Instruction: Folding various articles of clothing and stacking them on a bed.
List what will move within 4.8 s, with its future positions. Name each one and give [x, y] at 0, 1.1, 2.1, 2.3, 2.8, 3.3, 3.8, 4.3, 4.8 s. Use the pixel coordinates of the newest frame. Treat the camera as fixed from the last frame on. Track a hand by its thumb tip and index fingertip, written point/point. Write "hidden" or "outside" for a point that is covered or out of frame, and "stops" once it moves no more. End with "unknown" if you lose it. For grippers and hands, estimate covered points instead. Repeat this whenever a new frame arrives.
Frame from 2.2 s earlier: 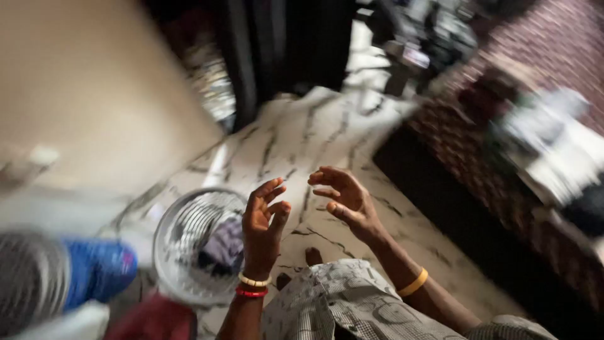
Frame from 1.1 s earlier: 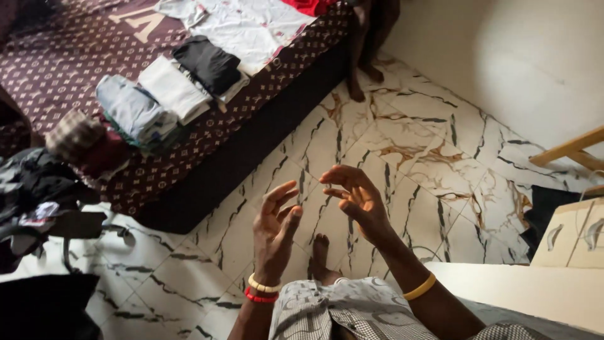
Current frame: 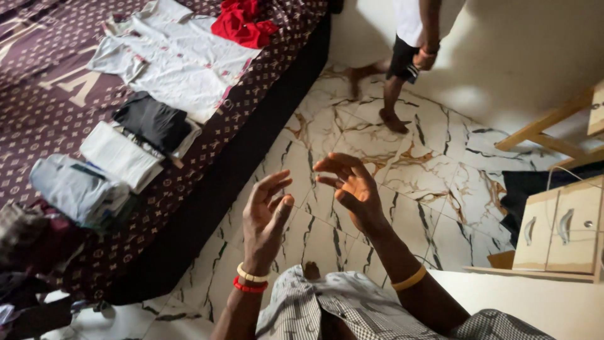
left hand: [291, 199]/[284, 174] [306, 76]/[303, 62] [300, 59]/[301, 45] [277, 46]/[279, 35] [246, 1]/outside outside outside outside outside
right hand: [339, 192]/[333, 156] [351, 80]/[352, 53] [336, 72]/[343, 48] [312, 55]/[320, 33] [279, 3]/outside outside outside outside outside

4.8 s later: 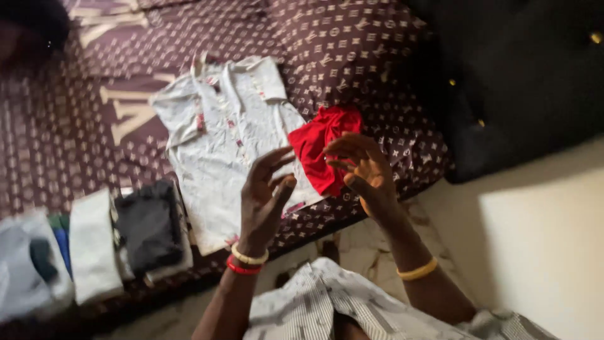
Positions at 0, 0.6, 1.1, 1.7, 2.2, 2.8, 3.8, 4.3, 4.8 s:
white shirt with floral trim: [236, 146] [236, 146] [236, 146] [236, 146] [236, 146] [236, 146] [236, 146] [236, 146] [253, 158]
red garment: [324, 144] [324, 144] [324, 144] [324, 144] [337, 148] [339, 157] [401, 155] stops
left hand: [294, 178]/[284, 150] [306, 172]/[286, 152] [299, 173]/[281, 153] [287, 167]/[269, 150] [280, 151]/[268, 139] [279, 149]/[270, 139] [280, 146]/[271, 136] [230, 226]/[212, 229] [219, 241]/[199, 243]
right hand: [347, 177]/[346, 135] [354, 151]/[335, 117] [339, 160]/[323, 126] [318, 149]/[307, 122] [317, 188]/[314, 175] [337, 184]/[341, 172] [361, 161]/[366, 151] [333, 184]/[341, 171] [339, 185]/[344, 184]

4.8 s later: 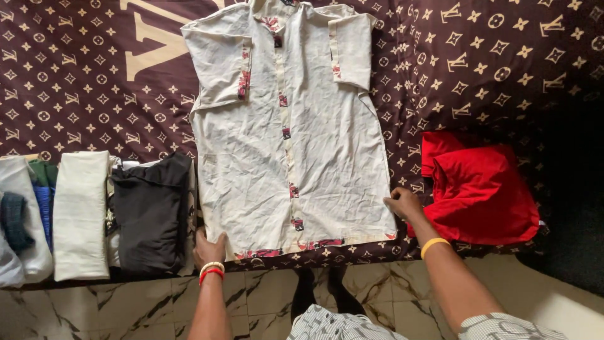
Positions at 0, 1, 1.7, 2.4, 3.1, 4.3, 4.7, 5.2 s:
white shirt with floral trim: [288, 135] [294, 121] [294, 119] [302, 100] [298, 99] [298, 87] [298, 98] [289, 97]
left hand: [224, 233]/[200, 227] [307, 105]/[304, 104] [285, 51]/[274, 42] outside [304, 10]/[301, 6] outside [310, 38]/[311, 36] [255, 35]/[237, 16]
right hand: [384, 201]/[392, 199] [325, 90]/[335, 69] [383, 183]/[386, 181] [360, 187]/[364, 180] [369, 187]/[382, 177] [367, 220]/[374, 211] [369, 221]/[378, 211] [375, 201]/[384, 189]

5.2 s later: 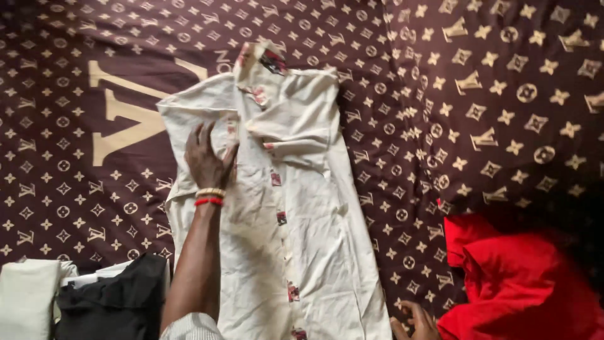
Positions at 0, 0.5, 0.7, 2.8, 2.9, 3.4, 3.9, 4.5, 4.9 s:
white shirt with floral trim: [278, 208] [247, 218] [248, 217] [264, 183] [263, 182] [262, 180] [274, 198] [270, 212] [267, 225]
left hand: [235, 139]/[213, 120] [191, 322]/[157, 313] outside unknown
right hand: [388, 318]/[397, 300] [215, 192]/[203, 170] [196, 172]/[192, 167] [223, 89]/[228, 81] [233, 91]/[236, 84] [244, 69]/[239, 67] [269, 100]/[266, 85] [292, 179]/[299, 163] [350, 339]/[367, 331]

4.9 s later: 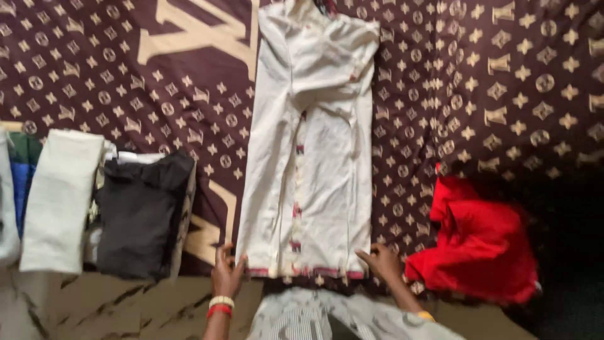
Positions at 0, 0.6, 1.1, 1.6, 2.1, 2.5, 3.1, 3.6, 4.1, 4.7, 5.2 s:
white shirt with floral trim: [310, 146] [322, 168] [323, 177] [321, 163] [315, 143] [318, 142] [328, 145] [316, 149] [320, 148] [322, 158] [319, 148]
left hand: [245, 255]/[229, 244] [273, 272]/[260, 258] [321, 276]/[316, 270] [339, 224]/[326, 217] [357, 122]/[347, 121] [362, 117]/[348, 110] [345, 110]/[348, 113] [311, 139]/[304, 127] [264, 244]/[256, 249] [247, 279]/[265, 262] [250, 191]/[254, 187]
right hand: [358, 254]/[371, 253] [357, 272]/[376, 259] [338, 264]/[343, 262] [352, 256]/[366, 251] [355, 256]/[366, 254] [358, 257]/[365, 260] [367, 262]/[372, 269] [362, 266]/[367, 261] [364, 269]/[373, 258] [369, 280]/[362, 269] [381, 198]/[380, 191]

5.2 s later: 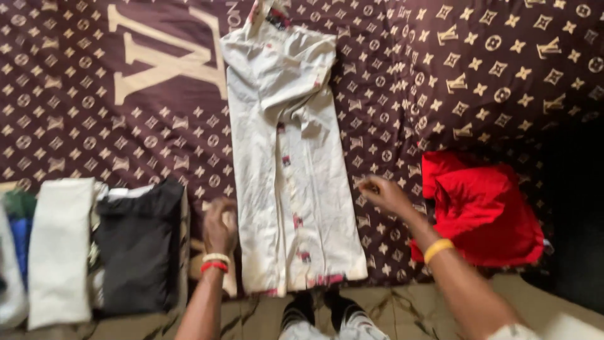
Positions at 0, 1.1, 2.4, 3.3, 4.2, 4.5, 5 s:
white shirt with floral trim: [291, 156] [274, 104] [283, 125] [281, 137] [287, 149] [285, 148] [287, 131]
left hand: [232, 211]/[234, 206] [217, 119]/[199, 118] [234, 132]/[210, 118] [234, 218]/[224, 208] [251, 274]/[239, 261] [246, 284]/[258, 267] [256, 232]/[261, 222]
right hand: [363, 192]/[361, 186] [311, 19]/[314, 2] [221, 28]/[227, 27] [350, 214]/[360, 213] [349, 251]/[354, 243] [350, 247]/[353, 236] [364, 212]/[355, 207]

